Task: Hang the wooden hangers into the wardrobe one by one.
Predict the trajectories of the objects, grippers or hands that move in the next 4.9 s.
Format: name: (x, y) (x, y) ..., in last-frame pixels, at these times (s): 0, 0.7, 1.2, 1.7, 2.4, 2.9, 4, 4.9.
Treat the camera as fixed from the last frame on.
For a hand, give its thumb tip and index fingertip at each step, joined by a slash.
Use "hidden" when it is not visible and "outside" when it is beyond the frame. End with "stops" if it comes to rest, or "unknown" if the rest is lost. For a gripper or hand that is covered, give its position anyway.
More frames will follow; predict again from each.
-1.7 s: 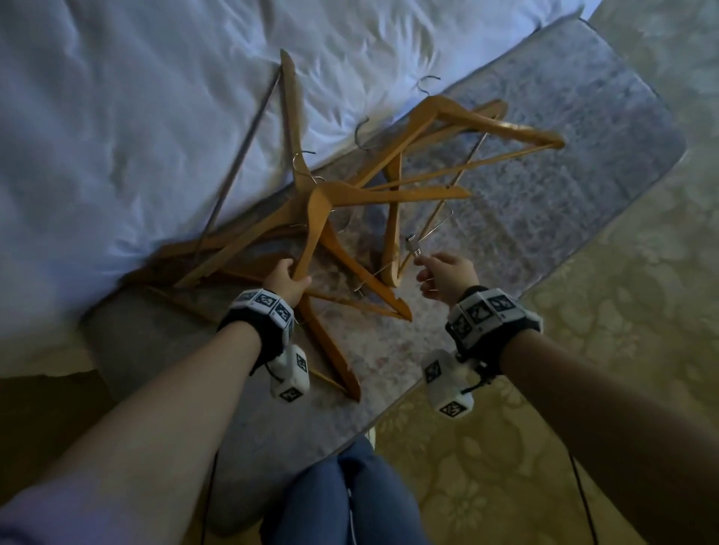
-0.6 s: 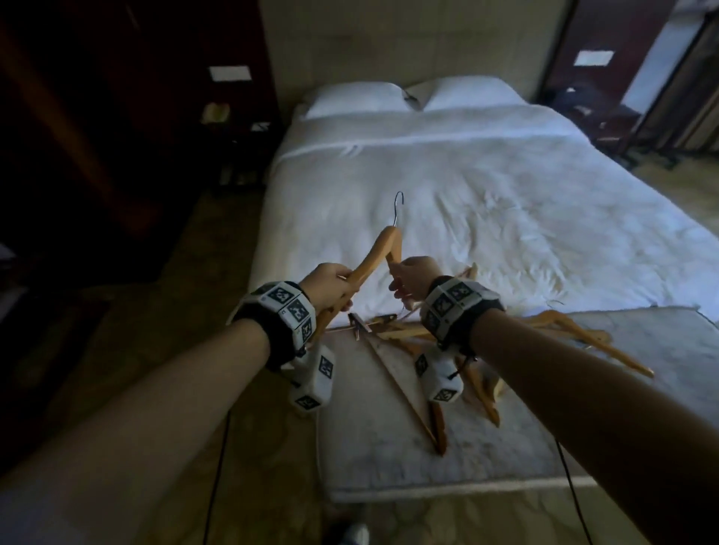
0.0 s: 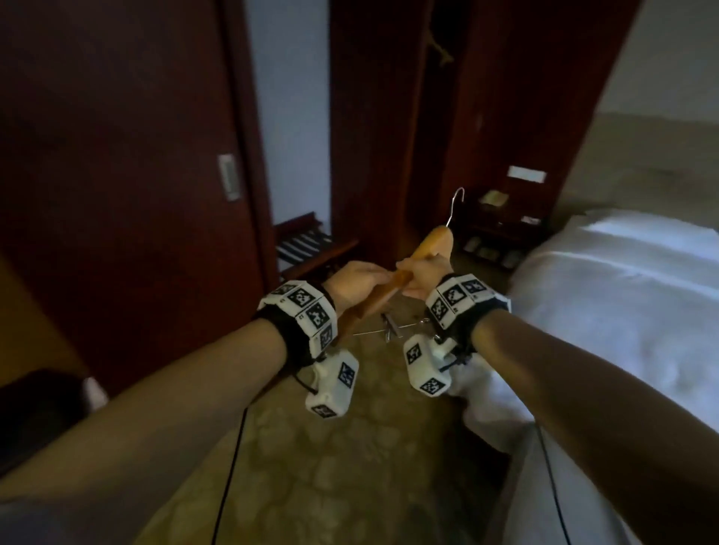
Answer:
wooden hanger with metal clips: (422, 254) outside outside outside outside outside outside hidden
left hand: (390, 275)/(398, 281) outside outside outside outside outside outside (113, 149)/(125, 138)
right hand: (393, 270)/(398, 268) outside outside outside outside outside outside (222, 155)/(200, 177)

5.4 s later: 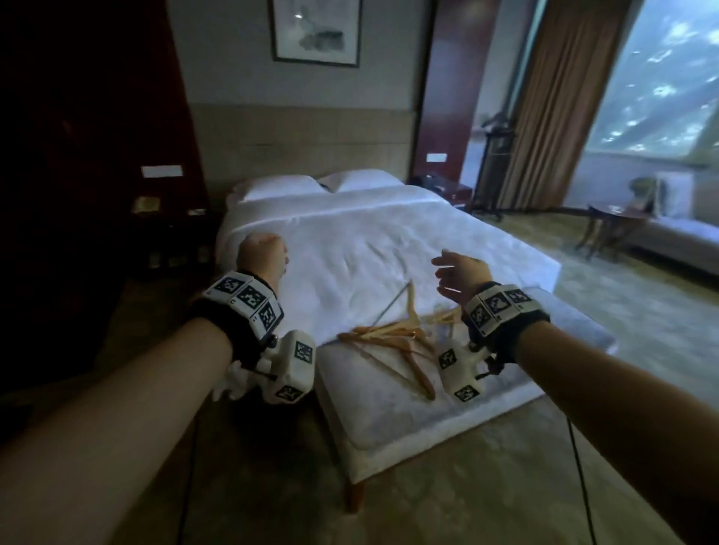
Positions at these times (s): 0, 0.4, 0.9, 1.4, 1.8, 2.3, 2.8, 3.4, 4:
pale wooden hanger with dark bar: (407, 318) (407, 318) (407, 318) (407, 318) (408, 318) (408, 278) (392, 181) (292, 190) hidden
left hand: (277, 247)/(287, 249) (368, 252)/(376, 252) (384, 272)/(384, 274) (390, 312)/(384, 313) (386, 335)/(380, 329) (388, 291)/(383, 295) (376, 204)/(371, 219) (270, 236)/(280, 272) unknown
right hand: (441, 252)/(433, 265) (482, 276)/(478, 282) (469, 290)/(467, 294) (441, 314)/(440, 314) (431, 334)/(431, 337) (433, 300)/(433, 302) (425, 204)/(428, 209) (351, 178)/(355, 183) outside

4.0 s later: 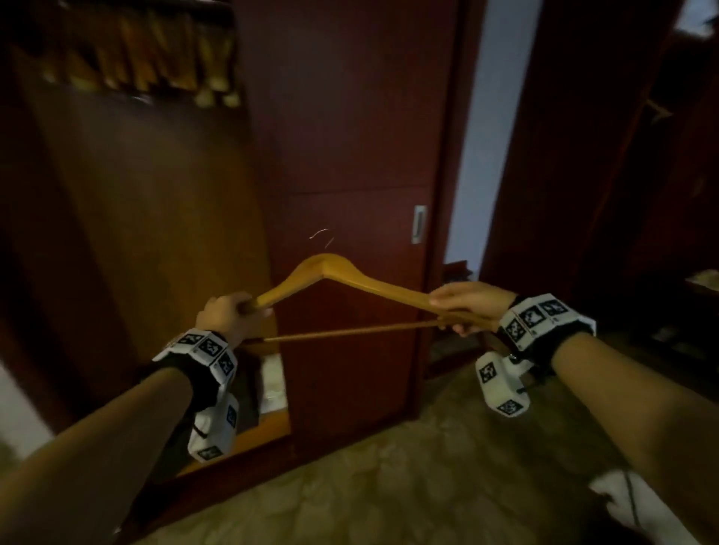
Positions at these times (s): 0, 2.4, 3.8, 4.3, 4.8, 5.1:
pale wooden hanger with dark bar: (329, 275) outside hidden hidden hidden hidden
left hand: (269, 308)/(258, 312) outside (249, 156)/(253, 151) (703, 327)/(715, 315) outside unknown
right hand: (430, 301)/(431, 305) (34, 36)/(46, 32) (285, 156)/(280, 164) outside unknown

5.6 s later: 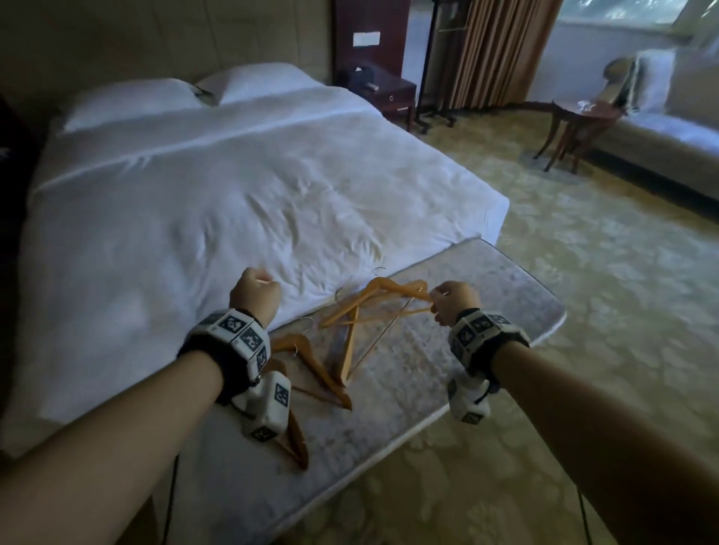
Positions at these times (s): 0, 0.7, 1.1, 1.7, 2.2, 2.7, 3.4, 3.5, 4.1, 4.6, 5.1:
slim orange wooden hanger: (380, 292) (380, 292) (380, 292) (382, 288) (365, 271) (323, 260) outside hidden hidden hidden hidden
left hand: (271, 286)/(274, 280) (312, 286)/(311, 284) (322, 311)/(313, 310) (341, 321)/(336, 324) (336, 282)/(331, 293) (260, 285)/(251, 308) unknown
right hand: (432, 291)/(427, 299) (409, 303)/(408, 305) (387, 310)/(390, 311) (378, 313)/(388, 316) (365, 274)/(365, 282) (280, 271)/(288, 264) unknown

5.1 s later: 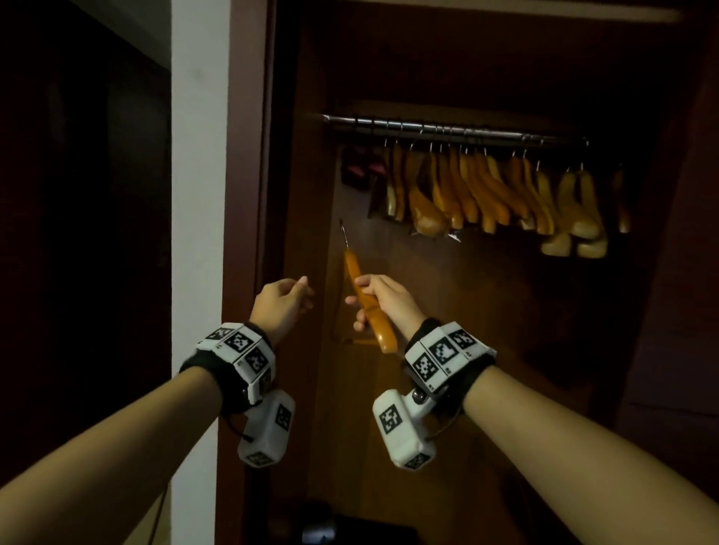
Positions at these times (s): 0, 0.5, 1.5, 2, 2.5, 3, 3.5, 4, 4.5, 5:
slim orange wooden hanger: (363, 292) (328, 224) (400, 215) (413, 218) (405, 207) (386, 169) (378, 161) (379, 179) (380, 185) hidden
left hand: (305, 275)/(315, 294) (313, 240)/(314, 241) (391, 177)/(396, 134) (400, 169)/(426, 140) (365, 186)/(377, 173) (348, 187)/(360, 176) (361, 181)/(364, 167) (351, 183)/(368, 171) (373, 238)/(367, 226) outside
right hand: (365, 289)/(355, 284) (337, 223)/(329, 218) (404, 209)/(397, 205) (423, 211)/(414, 208) (420, 204)/(413, 201) (394, 162)/(387, 157) (384, 156)/(376, 154) (374, 187)/(385, 179) (456, 243)/(447, 241) outside

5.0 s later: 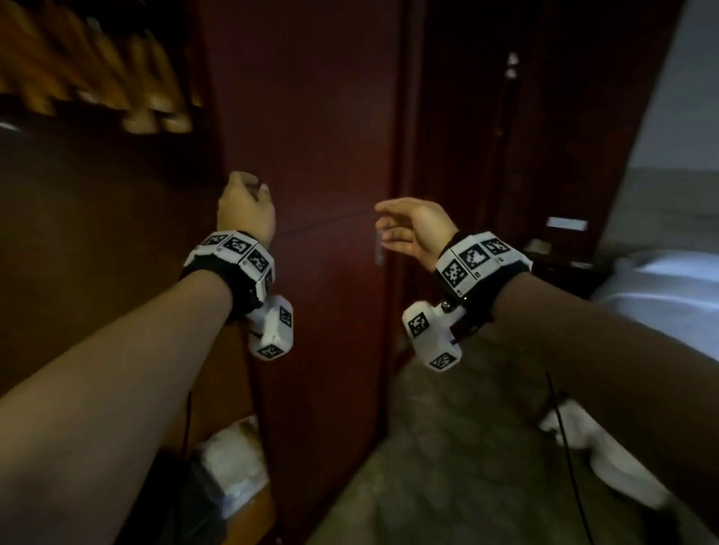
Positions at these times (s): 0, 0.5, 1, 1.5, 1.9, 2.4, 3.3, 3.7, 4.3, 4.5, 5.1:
wide-shouldered wooden hanger: hidden hidden outside outside outside outside outside outside (581, 309) (451, 310) (116, 280)
left hand: (261, 182)/(256, 179) (669, 281)/(672, 284) outside outside outside outside outside outside (604, 290)/(596, 288) (459, 291)/(458, 298) (134, 282)/(90, 266)
right hand: (387, 208)/(376, 209) outside outside outside outside outside outside outside (676, 307)/(657, 322) (510, 307)/(499, 315) (149, 309)/(131, 281)

